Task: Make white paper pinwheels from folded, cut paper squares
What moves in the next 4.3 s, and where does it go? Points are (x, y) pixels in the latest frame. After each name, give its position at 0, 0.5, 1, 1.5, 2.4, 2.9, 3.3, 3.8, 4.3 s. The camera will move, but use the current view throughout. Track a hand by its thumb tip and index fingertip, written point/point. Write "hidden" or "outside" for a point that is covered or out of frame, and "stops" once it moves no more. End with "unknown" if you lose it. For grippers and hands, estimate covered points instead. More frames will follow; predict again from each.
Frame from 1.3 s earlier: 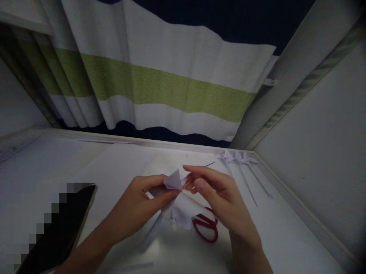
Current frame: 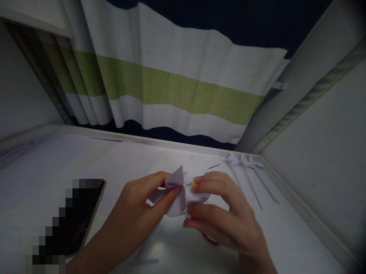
white paper pinwheel with stick: (183, 196) (182, 198) (185, 202) (187, 205) (186, 206) (188, 209) (193, 195) (190, 196) (184, 197)
left hand: (178, 192)/(182, 185) (176, 197)/(182, 189) (177, 202)/(186, 195) (182, 210)/(184, 198) (183, 208)/(187, 196) (181, 215)/(185, 197) (165, 174)/(188, 190) (183, 198)/(194, 183) (176, 204)/(192, 185)
right hand: (190, 223)/(189, 212) (189, 221)/(190, 215) (191, 228)/(208, 196) (190, 239)/(195, 201) (192, 251)/(198, 208) (194, 249)/(201, 206) (198, 224)/(210, 188) (189, 229)/(203, 190) (187, 232)/(195, 197)

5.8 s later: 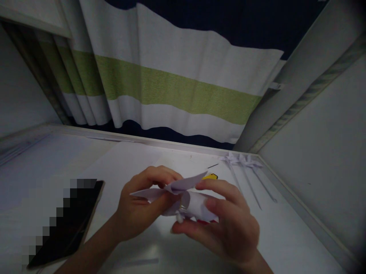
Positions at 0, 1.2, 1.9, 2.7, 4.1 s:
white paper pinwheel with stick: (183, 199) (184, 199) (187, 219) (185, 230) (190, 230)
left hand: (176, 195)/(176, 187) (179, 200)/(180, 193) (177, 228)/(188, 220) (171, 193)/(180, 185) (175, 222)/(170, 226)
right hand: (176, 233)/(196, 209) (187, 212)/(195, 218) (199, 234)/(190, 225) (206, 245)/(197, 235) (205, 245)/(205, 230)

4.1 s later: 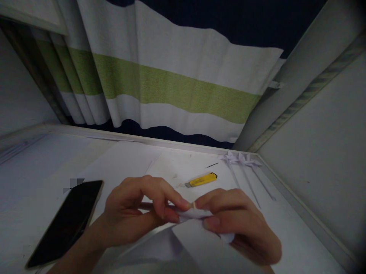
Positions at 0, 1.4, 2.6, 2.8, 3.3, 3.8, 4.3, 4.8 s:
white paper pinwheel with stick: hidden (194, 168) (211, 146) (212, 150) (214, 157) (216, 163) stops
white paper sheet: (124, 166) (124, 166) (124, 166) (124, 166) (124, 166) (124, 166) (124, 166) (104, 181)
yellow utility knife: (202, 180) (202, 180) (202, 180) (202, 180) (202, 180) (191, 182) (179, 180) (181, 188)
left hand: (175, 220)/(170, 223) (177, 186)/(180, 180) (179, 173)/(174, 162) (169, 168)/(167, 159) (164, 175)/(163, 171) unknown
right hand: (205, 242)/(205, 226) (193, 166)/(194, 156) (214, 179)/(213, 175) unknown

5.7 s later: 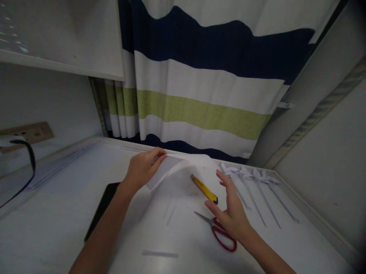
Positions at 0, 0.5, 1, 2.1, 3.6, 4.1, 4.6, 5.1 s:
white paper sheet: (172, 169) (189, 202) (197, 183) (182, 224) (179, 239) (175, 244) (173, 248) (171, 245)
left hand: (164, 157)/(164, 155) (183, 171)/(187, 170) (164, 158)/(164, 154) (168, 179)/(176, 181) (172, 188)/(175, 182) (171, 186)/(176, 184) (171, 187)/(176, 186) (172, 188)/(177, 187)
right hand: (206, 202)/(217, 175) (228, 176)/(256, 159) (234, 182)/(230, 172) (203, 221)/(190, 217) (178, 209)/(177, 210) (177, 214)/(176, 216) (180, 199)/(179, 201) (167, 180)/(168, 187)

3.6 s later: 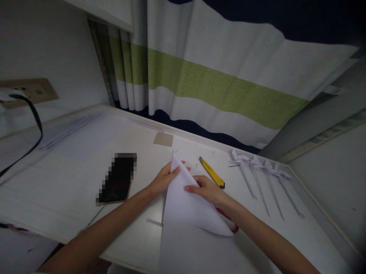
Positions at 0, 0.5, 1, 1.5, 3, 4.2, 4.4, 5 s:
white paper sheet: (189, 219) (185, 224) (184, 227) (182, 225) (180, 228) (182, 232) (183, 232) (189, 223)
left hand: (182, 168)/(184, 162) (180, 165)/(185, 164) (181, 167)/(185, 166) (182, 168)/(187, 167) (182, 168)/(187, 167) (181, 169)/(186, 169) (181, 170)/(187, 170) (175, 164)/(180, 164)
right hand: (186, 188)/(185, 189) (185, 193)/(183, 194) (190, 180)/(187, 181) (178, 159)/(178, 166) (177, 156)/(177, 162) (175, 156)/(173, 163) (174, 156)/(173, 162) (178, 162)/(179, 177)

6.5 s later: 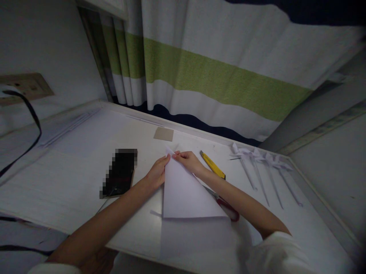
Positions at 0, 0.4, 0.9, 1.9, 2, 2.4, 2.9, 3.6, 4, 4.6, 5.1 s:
white paper sheet: (189, 209) (188, 207) (186, 208) (188, 219) (188, 218) (182, 225) (181, 217) (184, 214) (188, 222) (181, 210) (179, 201)
left hand: (173, 154)/(179, 152) (172, 156)/(178, 153) (168, 152)/(173, 150) (177, 159)/(183, 156) (177, 158)/(183, 155) (180, 161)/(186, 159) (175, 157)/(180, 155) (173, 154)/(178, 151) (180, 160)/(186, 157) (169, 151)/(174, 149) (160, 141)/(166, 139)
right hand: (173, 156)/(176, 164) (175, 163)/(178, 170) (196, 187)/(201, 193) (179, 163)/(180, 171) (175, 159)/(176, 167) (181, 169)/(184, 177) (192, 189)/(196, 195) (215, 215)/(227, 223) (185, 172)/(187, 182) (207, 198)/(210, 212) (221, 206)/(224, 221)

